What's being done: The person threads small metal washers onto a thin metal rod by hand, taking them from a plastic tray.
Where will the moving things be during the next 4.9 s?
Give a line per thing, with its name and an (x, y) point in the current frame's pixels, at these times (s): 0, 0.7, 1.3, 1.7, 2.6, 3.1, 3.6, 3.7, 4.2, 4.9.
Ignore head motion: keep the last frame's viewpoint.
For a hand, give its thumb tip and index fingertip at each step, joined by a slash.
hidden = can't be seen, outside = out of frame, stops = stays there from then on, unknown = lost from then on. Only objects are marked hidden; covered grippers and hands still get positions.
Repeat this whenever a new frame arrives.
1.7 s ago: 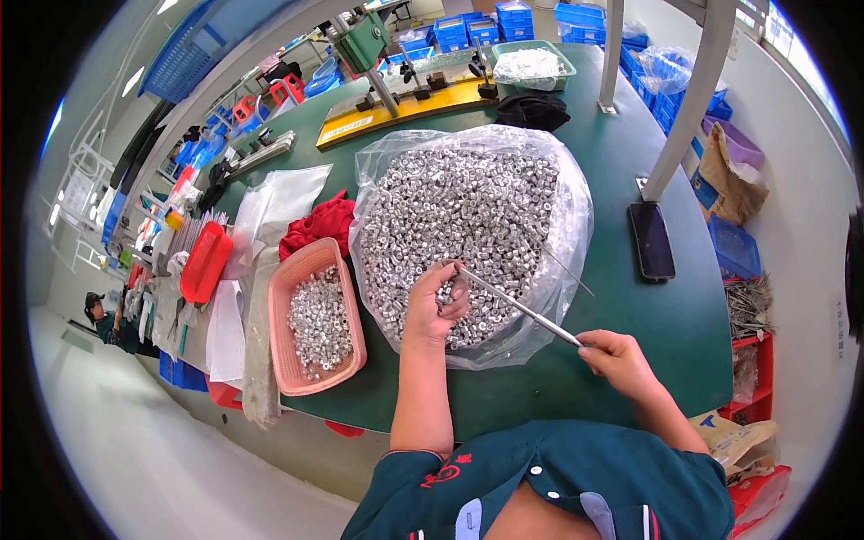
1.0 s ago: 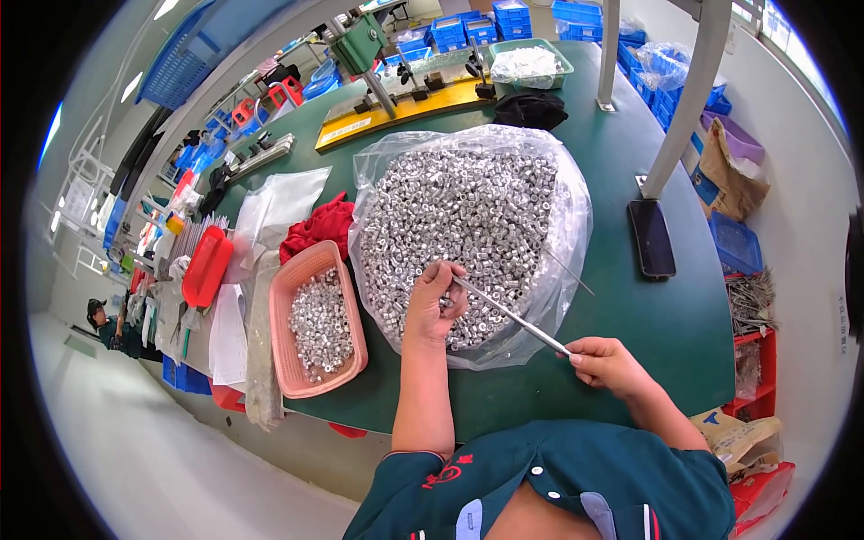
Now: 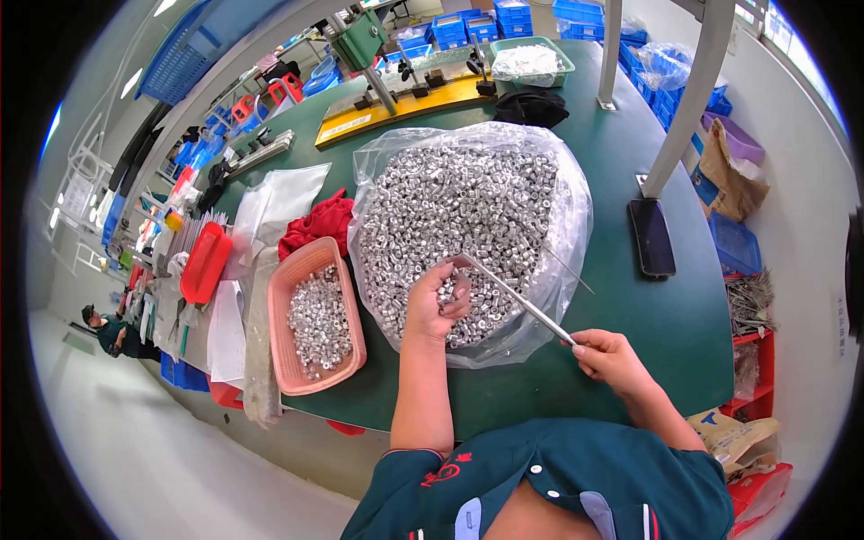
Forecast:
thin metal rod stacked with washers: (521, 300) (518, 306) (520, 308) (522, 309) (536, 301) (538, 295) (539, 287) (536, 292) (536, 296) (526, 311)
handful of small metal washers: (448, 290) (448, 290) (437, 274) (440, 285) (471, 296) (476, 283) (470, 283) (471, 284) (470, 287) (463, 293)
left hand: (444, 262)/(465, 262) (444, 262)/(466, 257) (424, 256)/(438, 249) (428, 263)/(443, 264) (465, 261)/(486, 270) (470, 252)/(484, 256) (455, 249)/(484, 251) (456, 250)/(487, 254) (461, 251)/(489, 265) (455, 260)/(483, 271)

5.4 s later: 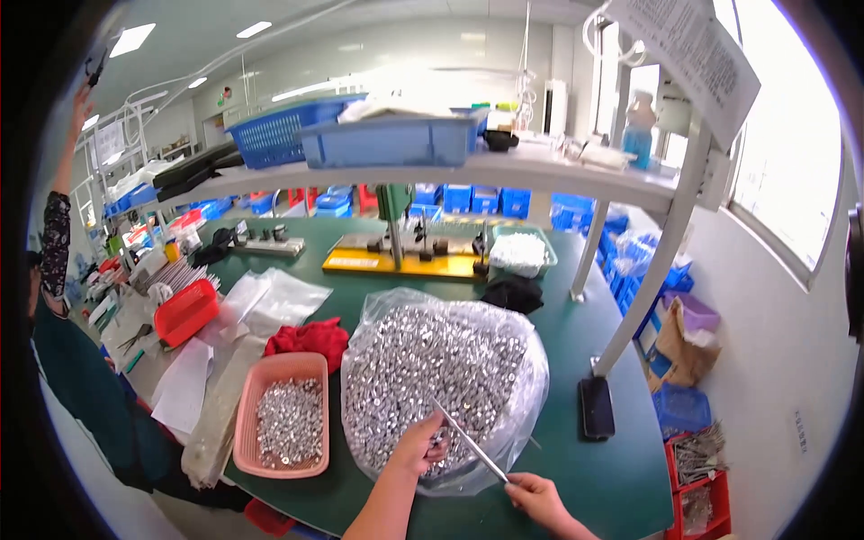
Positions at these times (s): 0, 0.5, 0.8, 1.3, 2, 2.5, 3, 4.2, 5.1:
thin metal rod stacked with washers: (473, 444) (478, 457) (485, 454) (486, 457) (486, 453) (485, 455) (487, 451) (492, 454) (495, 457)
handful of small metal washers: (435, 444) (419, 431) (418, 428) (427, 434) (427, 431) (432, 433) (438, 436) (428, 433) (427, 443)
left hand: (437, 413)/(458, 424) (422, 410)/(429, 414) (415, 405)/(425, 412) (434, 411)/(438, 419) (426, 411)/(443, 409) (433, 406)/(437, 412) (440, 409)/(449, 418) (435, 411)/(445, 412) (444, 423)/(446, 428)
right hand: (508, 488)/(504, 481) (520, 495)/(516, 486) (526, 495)/(524, 485) (535, 494)/(533, 483) (532, 494)/(529, 484) (534, 487)/(534, 475) (529, 487)/(528, 475) (539, 490)/(537, 480) (542, 488)/(541, 477)

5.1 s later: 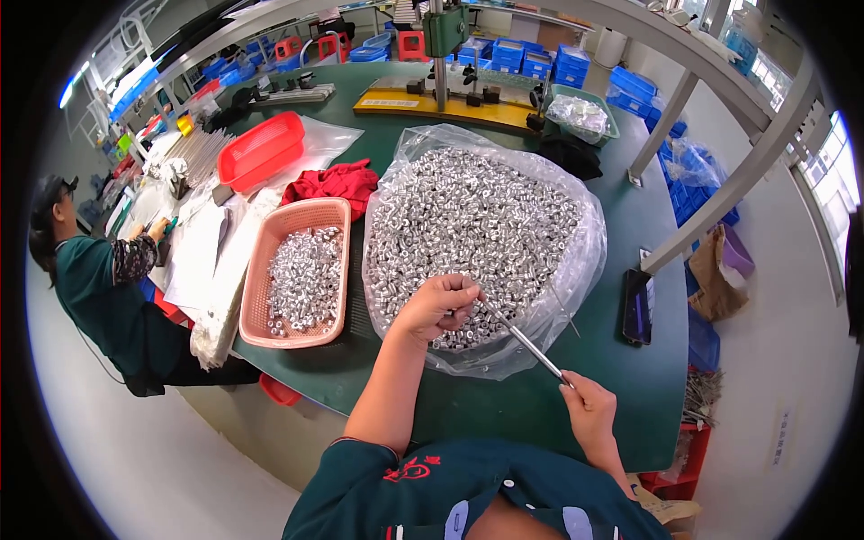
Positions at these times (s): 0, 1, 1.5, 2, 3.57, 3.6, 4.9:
thin metal rod stacked with washers: (524, 339) (511, 331) (518, 324) (510, 333) (501, 332) (503, 332) (511, 326)
handful of small metal washers: (452, 312) (446, 295) (443, 288) (450, 289) (455, 300) (456, 300) (457, 294)
left hand: (474, 289)/(475, 296) (490, 288)/(491, 297) (439, 263)/(450, 262) (444, 257)/(465, 271) (464, 266)/(480, 292) (465, 266)/(481, 292) (458, 264)/(484, 282)
right hand: (566, 387)/(568, 373) (542, 389)/(533, 380) (547, 387)/(540, 376) (550, 394)/(544, 383) (540, 396)/(535, 386) (542, 393)/(539, 383) (552, 385)/(554, 371)

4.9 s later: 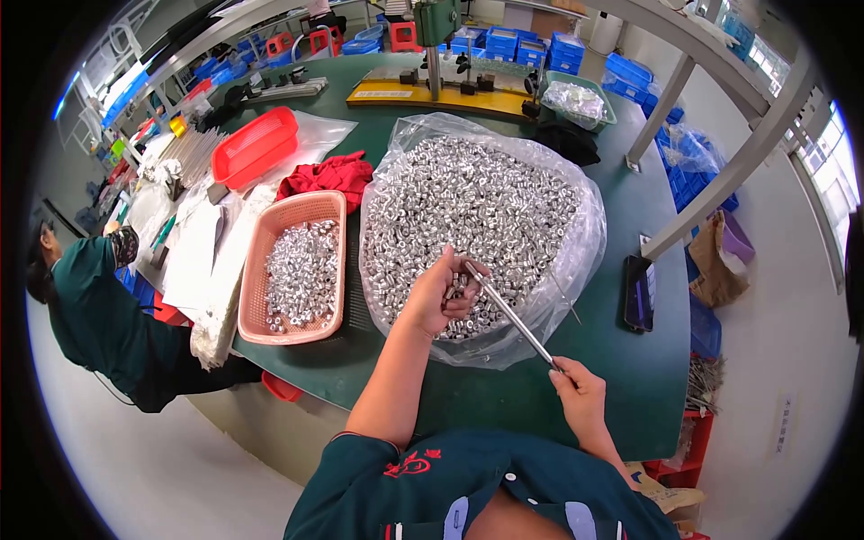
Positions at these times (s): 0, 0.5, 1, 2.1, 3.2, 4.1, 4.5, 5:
left hand: (457, 253)/(483, 271) (451, 254)/(465, 264) (457, 259)/(472, 276) (448, 254)/(458, 262) (465, 269)/(474, 267) (447, 251)/(466, 259) (458, 259)/(473, 271) (447, 248)/(487, 270)

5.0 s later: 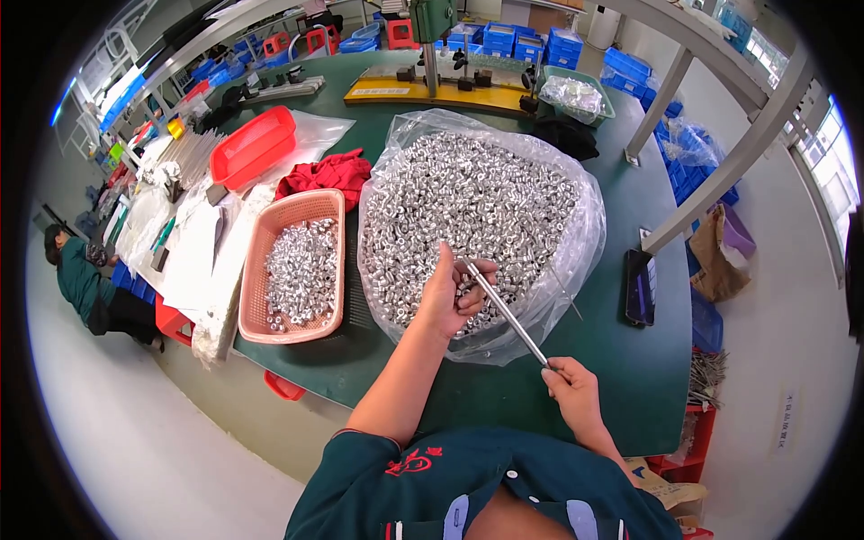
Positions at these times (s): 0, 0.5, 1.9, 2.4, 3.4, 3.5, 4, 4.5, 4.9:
thin metal rod stacked with washers: (508, 315) (488, 257) (518, 317) (513, 320) (518, 324) (516, 326) (501, 316) (505, 307) (509, 322)
handful of small metal washers: (463, 288) hidden (444, 279) (440, 279) (447, 291) (445, 292) (445, 281) stops
left hand: (446, 244)/(487, 265) (483, 273)/(497, 281) (453, 251)/(462, 248) (442, 252)/(459, 246) (458, 263)/(470, 257) (458, 265)/(471, 261) (444, 248)/(457, 261) (442, 249)/(463, 255) (444, 255)/(459, 250)
right hand: (545, 373)/(545, 364) (543, 323)/(540, 312) (576, 370)/(573, 356) (573, 367)/(571, 354) (583, 366)/(582, 353) (580, 368)/(578, 355) (553, 369)/(549, 356) (551, 365)/(547, 353) (559, 371)/(555, 360)

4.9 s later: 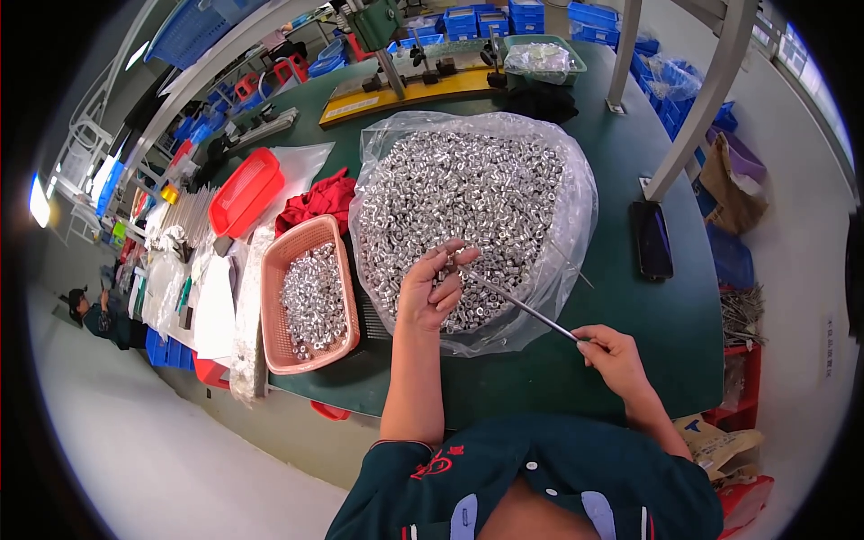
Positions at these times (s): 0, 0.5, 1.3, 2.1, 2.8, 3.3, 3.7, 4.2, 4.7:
thin metal rod stacked with washers: (521, 305) (519, 303) (519, 295) (514, 291) (522, 282) (512, 300) (515, 304) (518, 310) (515, 298)
handful of small metal washers: (443, 274) (448, 283) (448, 277) (469, 285) (447, 257) (444, 275) (445, 282) (445, 291) (438, 274)
left hand: (441, 254)/(455, 246) (451, 255)/(463, 259) (442, 249)/(469, 245) (451, 242)/(497, 256) (439, 245)/(445, 235) (434, 252)/(447, 250) (442, 254)/(450, 260) (454, 261)/(459, 274) (423, 250)/(451, 254)

